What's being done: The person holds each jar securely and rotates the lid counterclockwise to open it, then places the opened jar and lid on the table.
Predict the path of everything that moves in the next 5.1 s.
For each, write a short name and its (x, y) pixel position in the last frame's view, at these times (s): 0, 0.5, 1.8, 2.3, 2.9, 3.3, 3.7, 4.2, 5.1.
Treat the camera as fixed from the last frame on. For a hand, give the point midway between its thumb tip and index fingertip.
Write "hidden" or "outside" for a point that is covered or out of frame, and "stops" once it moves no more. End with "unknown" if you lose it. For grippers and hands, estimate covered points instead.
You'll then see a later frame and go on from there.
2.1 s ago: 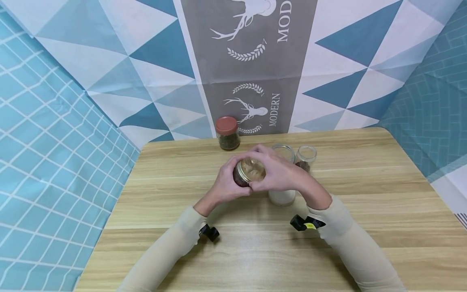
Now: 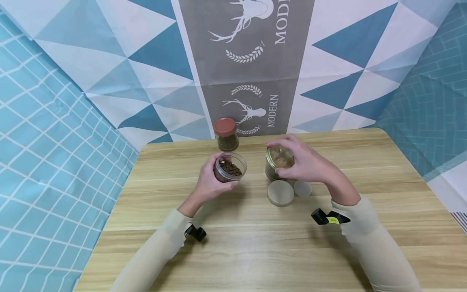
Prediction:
short clear jar of coffee beans: (229, 169) (223, 167) (213, 163) (211, 163) stops
gold metal lid: (280, 157) (290, 154) (315, 152) (319, 152) (323, 154) (327, 157) (329, 160) (325, 174) (321, 186)
left hand: (229, 169) (222, 168) (211, 165) (209, 164) (203, 158) (203, 158) stops
right hand: (269, 159) (279, 156) (304, 153) (308, 152) (313, 155) (317, 157) (322, 160) (320, 178) (317, 190)

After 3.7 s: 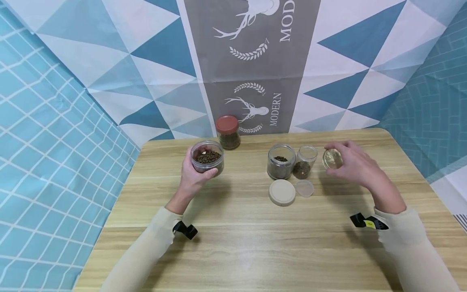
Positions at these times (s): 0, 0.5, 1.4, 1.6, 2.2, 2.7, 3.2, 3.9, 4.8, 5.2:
short clear jar of coffee beans: (207, 159) (208, 159) (210, 160) (210, 160) (210, 160) (209, 160) (208, 160) (209, 161) (225, 162) (234, 164)
gold metal lid: (333, 160) (329, 174) (325, 186) (326, 186) (325, 187) (328, 189) stops
left hand: (206, 156) (207, 157) (209, 157) (209, 157) (209, 157) (208, 158) (206, 158) (208, 158) (224, 162) (232, 165)
right hand: (325, 160) (323, 178) (319, 190) (319, 190) (317, 190) (320, 177) (320, 157) (310, 141) (287, 146) (275, 151)

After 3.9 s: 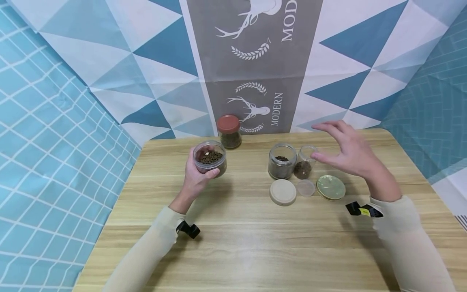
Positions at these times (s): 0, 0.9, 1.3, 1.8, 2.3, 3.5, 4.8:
short clear jar of coffee beans: (210, 160) (226, 161) (235, 163) (243, 166) (249, 168) (255, 171) (255, 167)
left hand: (209, 157) (225, 161) (233, 164) (241, 167) (247, 169) (253, 173) (251, 168)
right hand: (311, 141) (289, 146) (277, 151) (263, 158) (251, 164) (243, 173) (245, 167)

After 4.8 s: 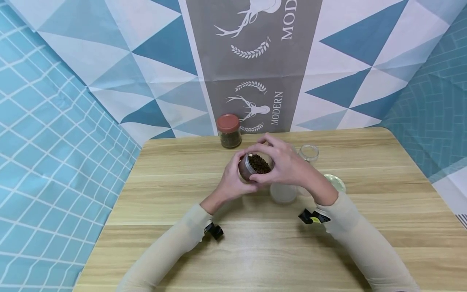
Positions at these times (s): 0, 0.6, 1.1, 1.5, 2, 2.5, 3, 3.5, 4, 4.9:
short clear jar of coffee beans: (255, 166) (263, 159) (269, 151) (282, 145) (298, 141) (311, 138) (325, 136) (332, 138) (331, 146) (328, 158)
left hand: (251, 168) (248, 165) (244, 166) (239, 165) (232, 164) (224, 164) (214, 165) (205, 163) stops
right hand: (245, 166) (251, 157) (258, 148) (272, 141) (289, 135) (302, 132) (317, 130) (325, 131) (322, 139) (318, 153)

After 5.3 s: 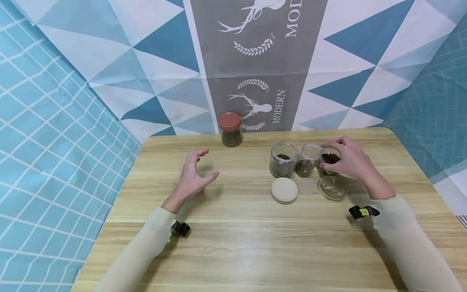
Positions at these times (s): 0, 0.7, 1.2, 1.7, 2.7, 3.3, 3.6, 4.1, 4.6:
right hand: (320, 156) (318, 156) (317, 151) (319, 139) (293, 127) (270, 123) (261, 120) (243, 120) (226, 124)

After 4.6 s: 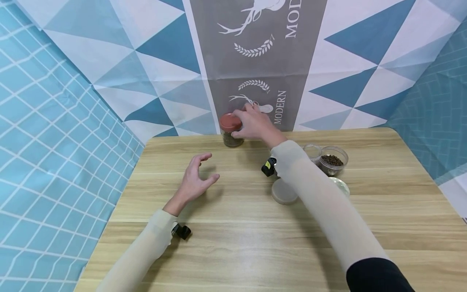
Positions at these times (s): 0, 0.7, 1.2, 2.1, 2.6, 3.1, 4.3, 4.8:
right hand: (227, 124) (217, 124) (214, 131) (213, 133) (215, 134) (223, 135) (221, 138) (220, 131)

